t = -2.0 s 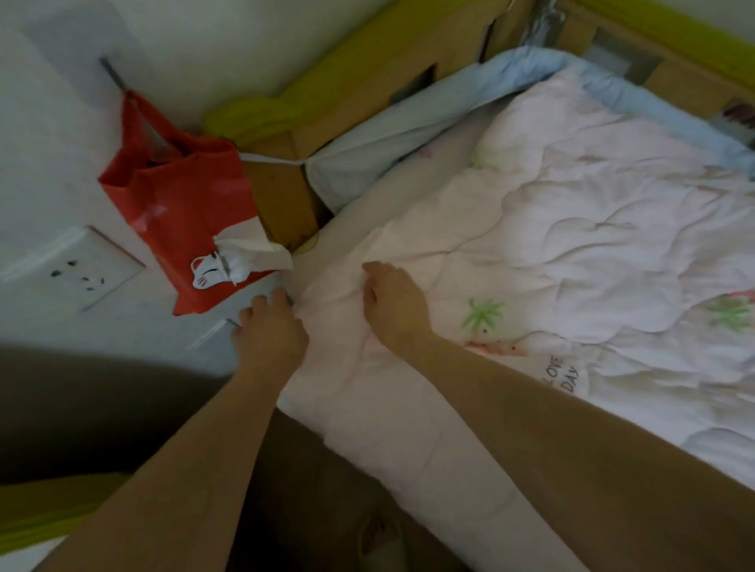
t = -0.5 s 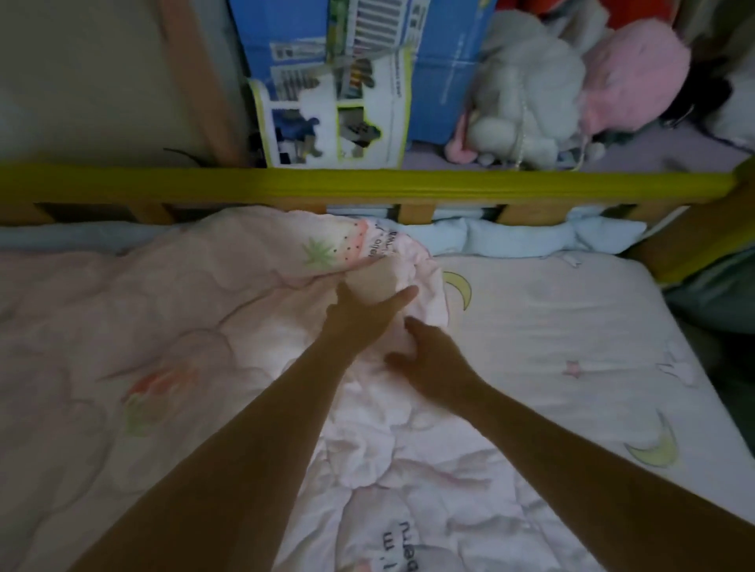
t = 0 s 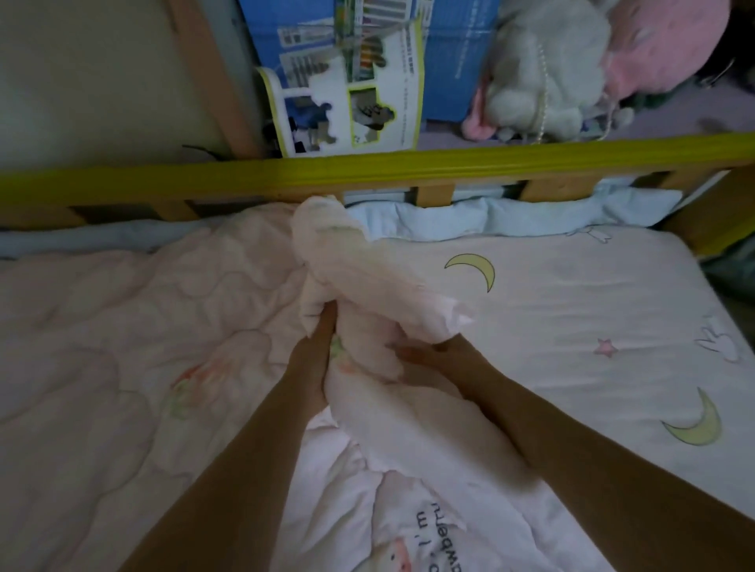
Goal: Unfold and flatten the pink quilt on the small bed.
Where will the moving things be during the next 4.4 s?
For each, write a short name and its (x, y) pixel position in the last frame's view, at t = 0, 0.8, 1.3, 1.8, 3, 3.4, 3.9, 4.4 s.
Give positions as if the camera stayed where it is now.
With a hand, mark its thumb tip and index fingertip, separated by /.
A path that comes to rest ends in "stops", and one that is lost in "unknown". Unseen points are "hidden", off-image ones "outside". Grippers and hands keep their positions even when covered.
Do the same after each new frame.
pink strawberry-print quilt: (248, 401) (272, 402) (414, 364) (444, 322) (474, 531) (547, 536) (596, 529) (503, 418)
left hand: (340, 299)/(350, 329) (461, 338)/(444, 293) (579, 322)/(529, 268) (579, 303)/(532, 250) (658, 511)/(646, 465) outside outside/(746, 481) (587, 355)/(562, 315)
right hand: (388, 352)/(404, 325) (612, 307)/(610, 286) (671, 254)/(661, 237) (586, 260)/(570, 227) outside outside outside (679, 375)/(693, 347)

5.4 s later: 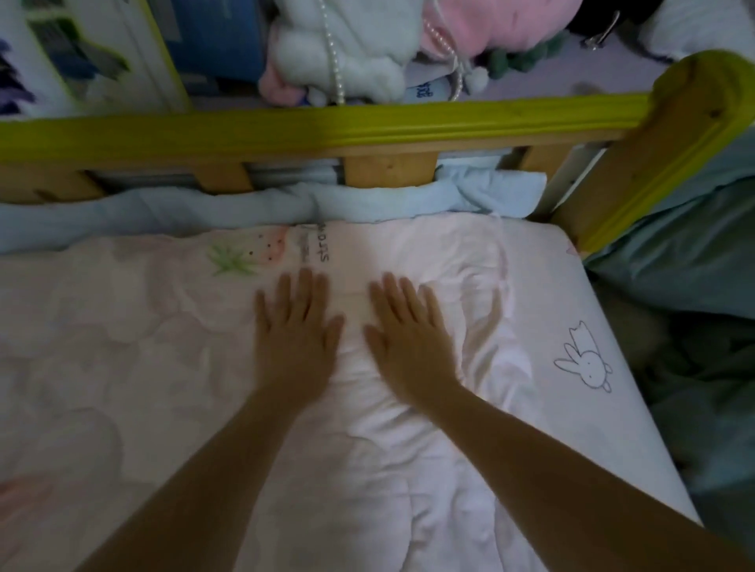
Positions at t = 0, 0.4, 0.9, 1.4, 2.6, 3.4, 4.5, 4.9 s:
pink strawberry-print quilt: (212, 425) (210, 512) (261, 551) outside (109, 452) (18, 440) (234, 373) (308, 363)
left hand: (338, 316)/(318, 277) (400, 429)/(382, 368) (481, 546)/(470, 477) outside/(428, 541) (60, 282)/(12, 252) outside (292, 253)/(303, 245) (340, 236)/(346, 215)
right hand: (373, 325)/(382, 285) (529, 411)/(561, 394) (570, 497)/(600, 456) outside (232, 320)/(265, 282) (85, 266)/(137, 257) (408, 237)/(412, 216) (447, 205)/(449, 200)

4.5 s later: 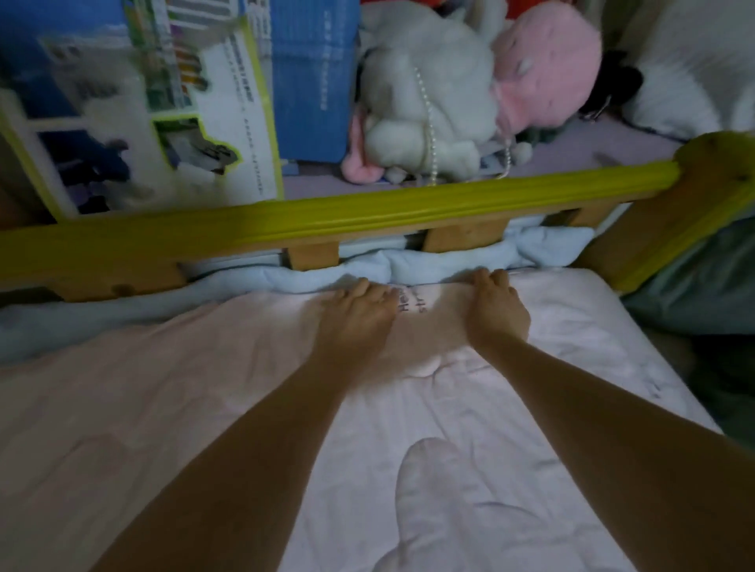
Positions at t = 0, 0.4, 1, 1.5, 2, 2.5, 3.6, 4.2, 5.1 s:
pink strawberry-print quilt: (330, 460) (400, 434) (364, 460) (216, 543) outside outside outside outside hidden
left hand: (382, 322)/(383, 312) (412, 298)/(413, 278) (407, 332)/(392, 292) (183, 383)/(161, 334) outside outside outside/(39, 527) unknown
right hand: (484, 294)/(480, 273) (510, 261)/(505, 256) (497, 295)/(513, 268) (300, 362)/(326, 319) outside outside (140, 541)/(185, 463) unknown

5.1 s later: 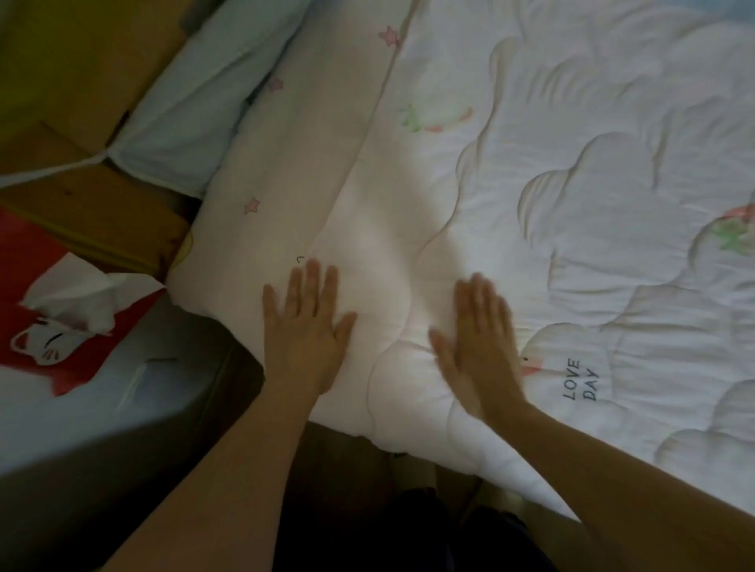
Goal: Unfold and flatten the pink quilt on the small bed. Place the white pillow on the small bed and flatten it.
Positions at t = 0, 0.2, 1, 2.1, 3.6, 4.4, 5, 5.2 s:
pink strawberry-print quilt: (578, 248) (679, 240) outside outside (658, 177) stops
left hand: (348, 313)/(323, 268) (451, 266)/(433, 228) outside outside unknown
right hand: (436, 324)/(460, 281) (483, 322)/(479, 279) outside outside unknown

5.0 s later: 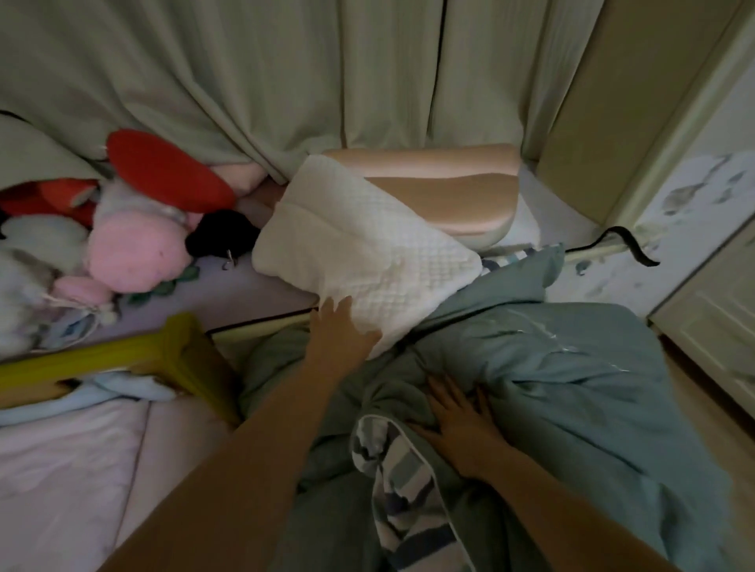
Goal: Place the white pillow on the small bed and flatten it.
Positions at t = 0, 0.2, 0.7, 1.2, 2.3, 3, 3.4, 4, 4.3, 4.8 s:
white textured pillow: (357, 250) (360, 252) (345, 241) (210, 279) hidden hidden hidden hidden hidden outside
left hand: (379, 328)/(344, 293) (405, 347)/(366, 301) (341, 277)/(328, 256) outside unknown
right hand: (410, 426)/(410, 376) (420, 422)/(409, 375) (413, 416)/(426, 383) (123, 283)/(156, 17) unknown

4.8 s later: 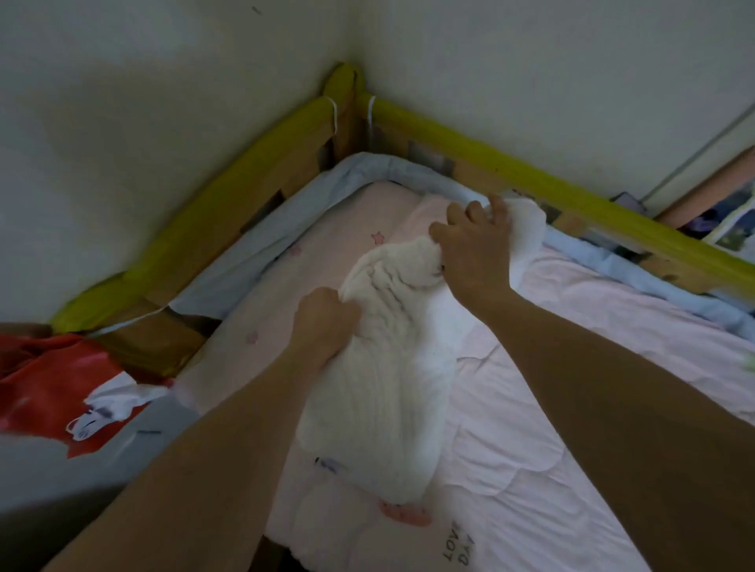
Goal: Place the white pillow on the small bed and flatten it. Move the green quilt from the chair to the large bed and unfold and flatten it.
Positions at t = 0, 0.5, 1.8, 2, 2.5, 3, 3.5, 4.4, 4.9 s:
white textured pillow: (401, 348) (331, 305) (341, 301) (355, 294) (355, 294) hidden hidden hidden hidden
left hand: (349, 313)/(347, 319) (279, 285)/(277, 287) (292, 351)/(285, 321) (301, 434)/(294, 411) outside/(720, 467) unknown
right hand: (457, 248)/(445, 248) (366, 222)/(359, 215) (312, 398)/(318, 353) (366, 486)/(359, 446) outside unknown

